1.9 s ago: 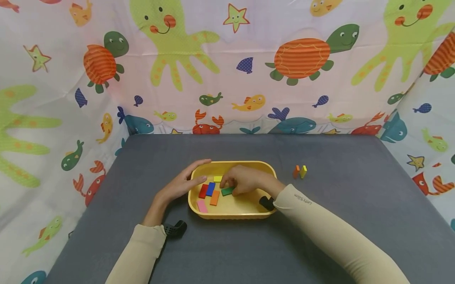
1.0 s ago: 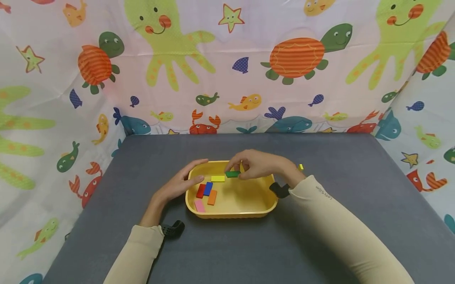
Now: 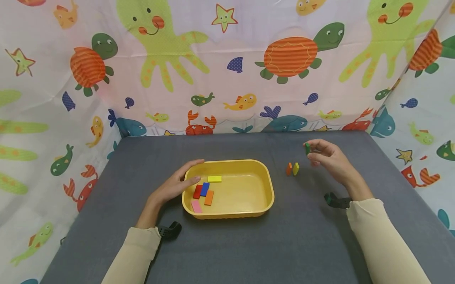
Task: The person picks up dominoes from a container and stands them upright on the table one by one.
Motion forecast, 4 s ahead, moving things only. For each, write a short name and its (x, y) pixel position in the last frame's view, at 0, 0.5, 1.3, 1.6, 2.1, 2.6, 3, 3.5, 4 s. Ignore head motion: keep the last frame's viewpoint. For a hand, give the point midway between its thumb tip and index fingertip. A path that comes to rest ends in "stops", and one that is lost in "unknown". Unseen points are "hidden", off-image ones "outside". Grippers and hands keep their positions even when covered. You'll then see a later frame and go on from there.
green domino: (308, 149) (305, 167) (302, 169) stops
right hand: (306, 152) (305, 167) (302, 170) (302, 169) (288, 157) (242, 163) (221, 174) (217, 182) (221, 182)

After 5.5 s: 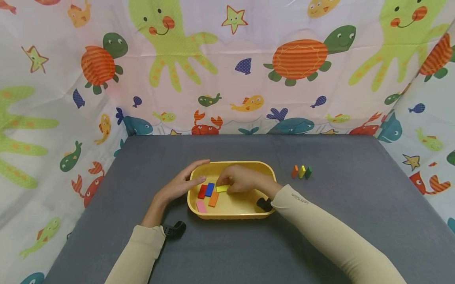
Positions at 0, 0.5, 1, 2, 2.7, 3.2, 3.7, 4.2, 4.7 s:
yellow domino: (223, 189) (223, 191) (227, 180) (308, 150) (315, 172) stops
right hand: (225, 188) (225, 191) (229, 182) (307, 154) (315, 174) (315, 175) (319, 169) (301, 156) (259, 155)

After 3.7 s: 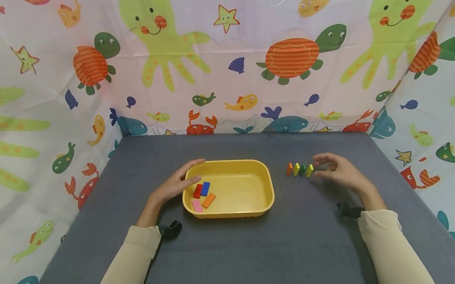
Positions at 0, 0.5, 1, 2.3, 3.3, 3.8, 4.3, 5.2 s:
orange domino: (208, 200) (208, 200) (208, 200) (208, 200) (220, 184) stops
right hand: (313, 166) (295, 153) (253, 153) (209, 198) (222, 183) stops

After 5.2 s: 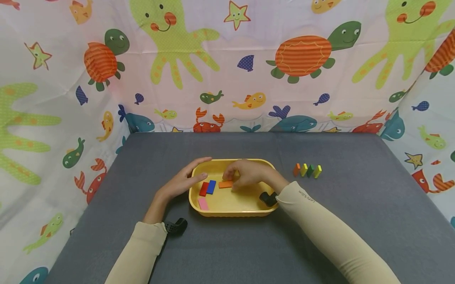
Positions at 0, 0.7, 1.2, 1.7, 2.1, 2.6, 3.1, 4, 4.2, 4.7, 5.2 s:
orange domino: (226, 185) (226, 187) (226, 188) (231, 178) (254, 164) (299, 153) (334, 157) (326, 171) stops
right hand: (230, 184) (227, 186) (227, 187) (231, 180) (253, 166) (297, 155) (330, 160) (324, 172) (323, 173) (323, 171) (333, 156)

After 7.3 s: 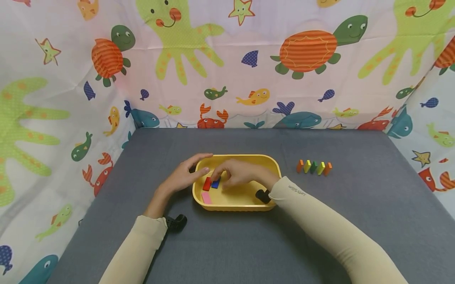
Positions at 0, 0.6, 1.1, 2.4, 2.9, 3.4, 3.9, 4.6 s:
blue domino: (216, 182) (224, 179) (222, 178) (221, 179) (221, 181) (223, 183) (227, 178) (254, 158)
right hand: (219, 184) (228, 178) (228, 177) (223, 179) (221, 182) (222, 183) (228, 179) (255, 161)

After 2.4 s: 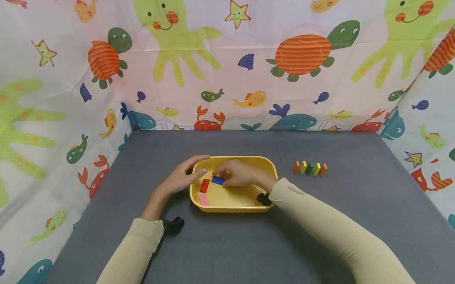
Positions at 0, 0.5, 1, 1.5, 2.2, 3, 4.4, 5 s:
blue domino: (218, 181) (218, 182) (220, 184) (224, 179) (251, 159) (291, 152) (333, 167) (330, 170)
right hand: (220, 180) (218, 183) (219, 185) (225, 180) (252, 162) (293, 155) (333, 168) (328, 171)

